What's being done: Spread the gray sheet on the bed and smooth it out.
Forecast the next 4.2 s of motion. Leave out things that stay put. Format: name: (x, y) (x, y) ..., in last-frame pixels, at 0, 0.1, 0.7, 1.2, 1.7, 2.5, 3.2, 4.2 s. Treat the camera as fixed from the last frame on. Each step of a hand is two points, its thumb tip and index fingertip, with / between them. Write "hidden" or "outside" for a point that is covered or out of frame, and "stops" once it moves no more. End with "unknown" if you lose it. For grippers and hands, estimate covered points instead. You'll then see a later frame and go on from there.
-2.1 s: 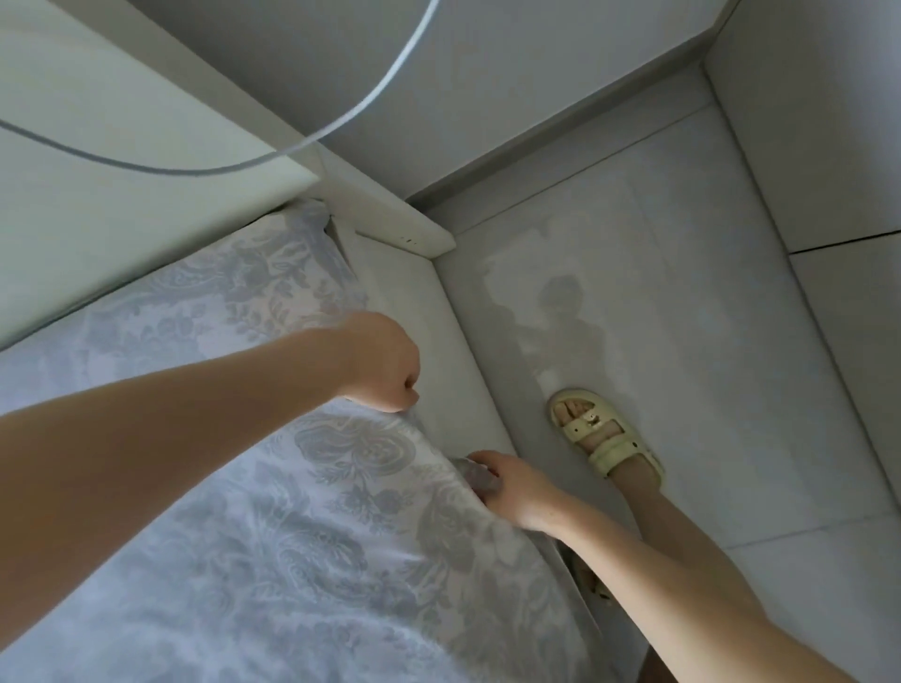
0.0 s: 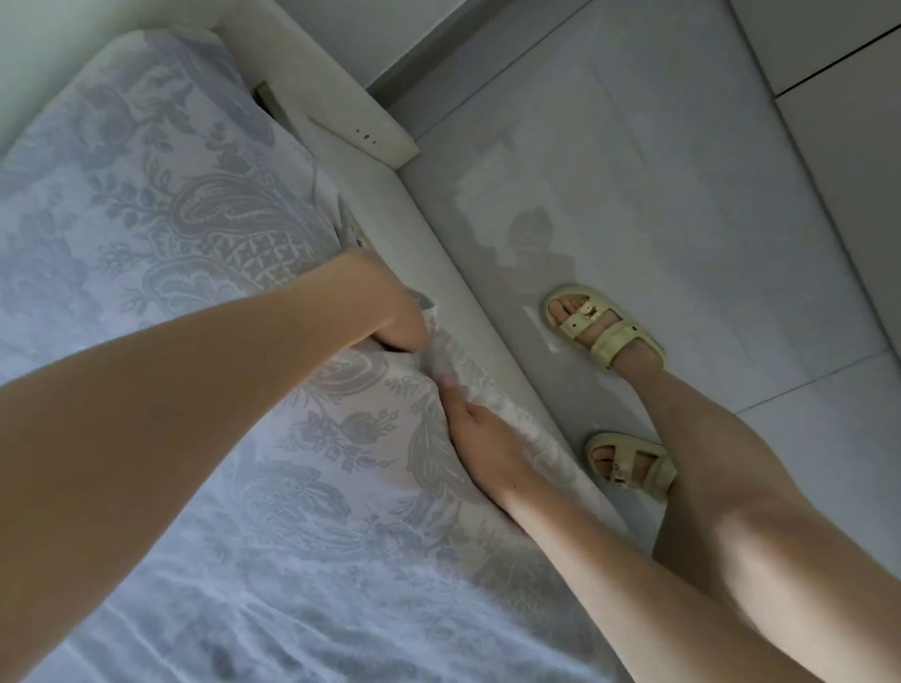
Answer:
gray floral bed sheet: (282, 465) (287, 464) (324, 460) (304, 434) (292, 425) (389, 469) (452, 667) (453, 622)

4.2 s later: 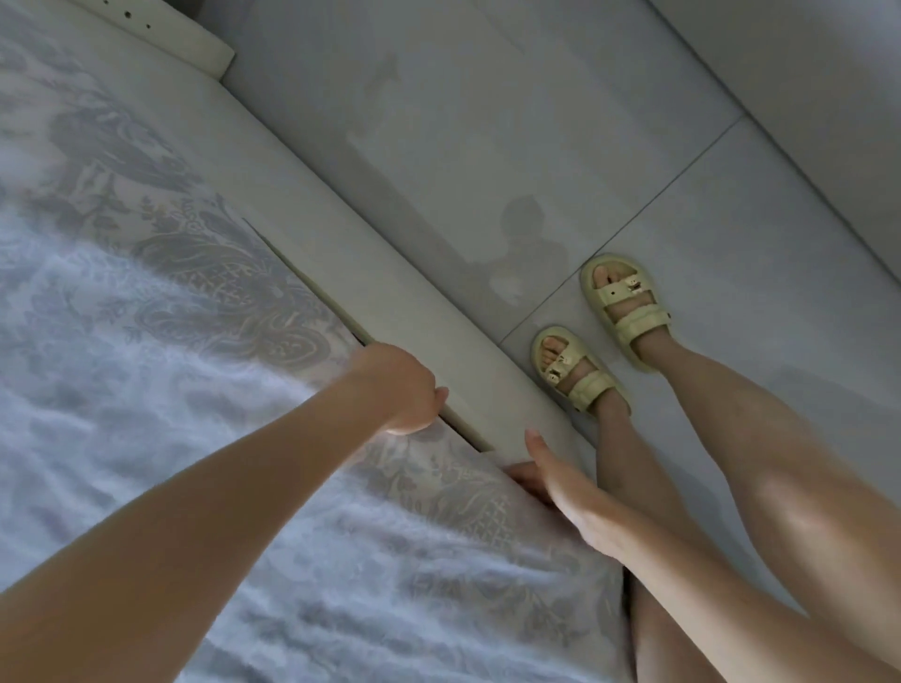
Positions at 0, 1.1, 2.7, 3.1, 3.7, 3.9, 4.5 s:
gray floral bed sheet: (211, 394) (401, 601) outside outside outside outside outside
left hand: (450, 378)/(408, 393) (571, 541)/(527, 558) outside outside outside outside outside
right hand: (523, 430)/(488, 488) (589, 613)/(558, 620) outside outside outside/(805, 672) outside outside

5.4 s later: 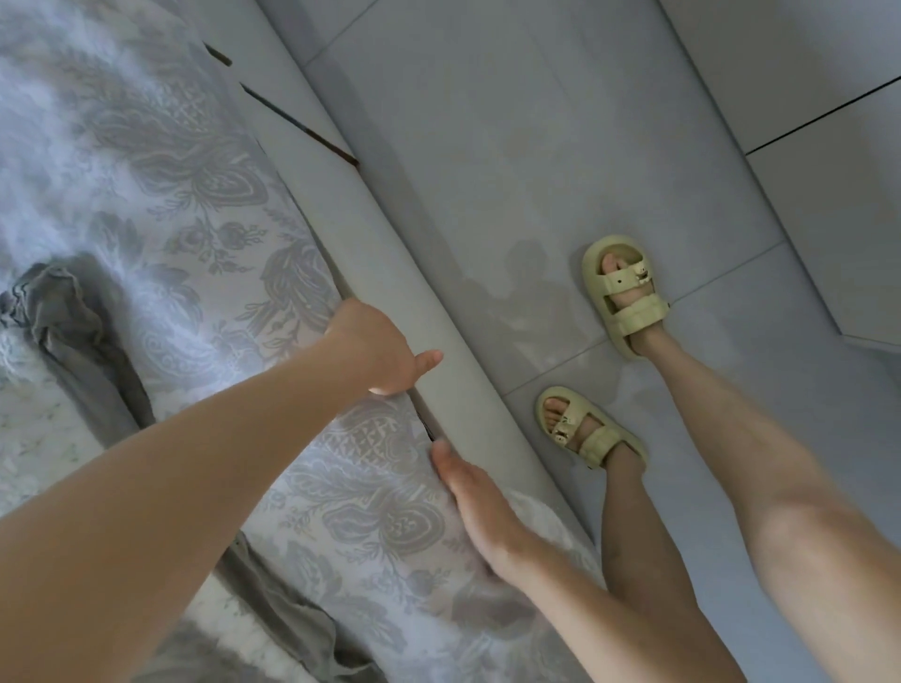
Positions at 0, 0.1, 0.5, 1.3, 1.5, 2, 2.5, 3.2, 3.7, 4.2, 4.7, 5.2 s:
gray floral bed sheet: (239, 296) (250, 315) (305, 412) (323, 457) (340, 477) (384, 561) (374, 555) hidden hidden hidden hidden hidden
left hand: (445, 354)/(371, 368) (462, 361)/(393, 375) (522, 492)/(471, 489) (572, 532)/(515, 547) (582, 571)/(532, 589) outside/(586, 674) outside/(613, 678) outside outside unknown
right hand: (431, 435)/(400, 468) (444, 430)/(403, 464) (580, 515)/(569, 522) (524, 589)/(487, 584) (574, 610)/(526, 637) outside outside outside unknown

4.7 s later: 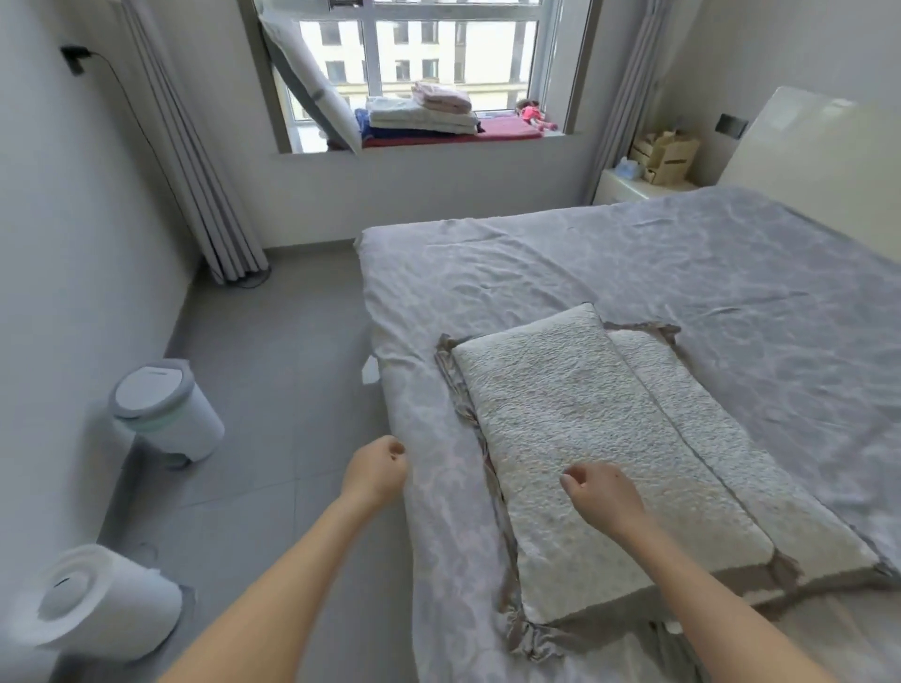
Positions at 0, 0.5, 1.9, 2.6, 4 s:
gray floral bed sheet: (662, 289) (662, 289) (400, 390) (509, 280) (490, 248)
left hand: (396, 455)/(402, 449) (355, 445)/(351, 458) (387, 449)/(378, 451) (444, 373)/(433, 377) (490, 299)/(496, 291)
right hand: (564, 474)/(567, 491) (409, 529)/(425, 547) (401, 575)/(406, 529) (508, 432)/(529, 438) (520, 306)/(536, 297)

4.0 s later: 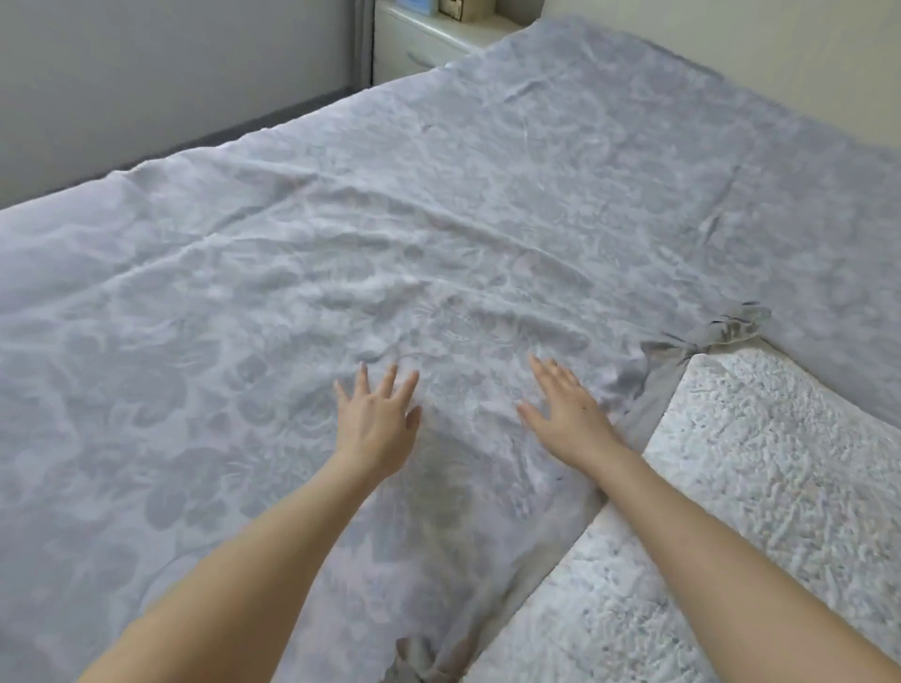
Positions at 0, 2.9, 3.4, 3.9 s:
gray floral bed sheet: (436, 310) outside outside outside
left hand: (420, 399)/(415, 362) outside outside outside
right hand: (519, 397)/(535, 350) outside unknown

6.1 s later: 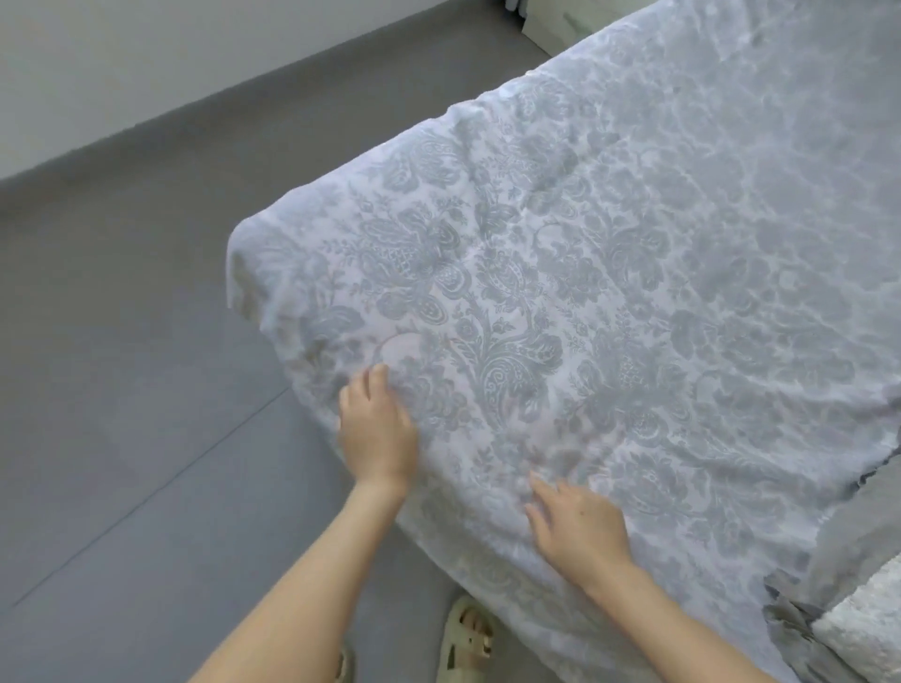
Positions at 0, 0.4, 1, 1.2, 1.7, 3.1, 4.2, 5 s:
gray floral bed sheet: (577, 324) (498, 324) (399, 326) (386, 316) (431, 348) (401, 297) (564, 475) (624, 566)
left hand: (387, 398)/(380, 375) (430, 513)/(436, 476) (394, 477)/(417, 467) (377, 450)/(389, 439) (386, 442)/(422, 440) (211, 435)/(265, 410) (471, 545)/(518, 524) (551, 675)/(573, 642)
right hand: (529, 510)/(525, 481) (428, 477)/(431, 467) (363, 457)/(374, 425) (368, 437)/(387, 421) (312, 370)/(315, 360) (340, 462)/(381, 426) (561, 674)/(549, 607) (498, 620)/(506, 577)

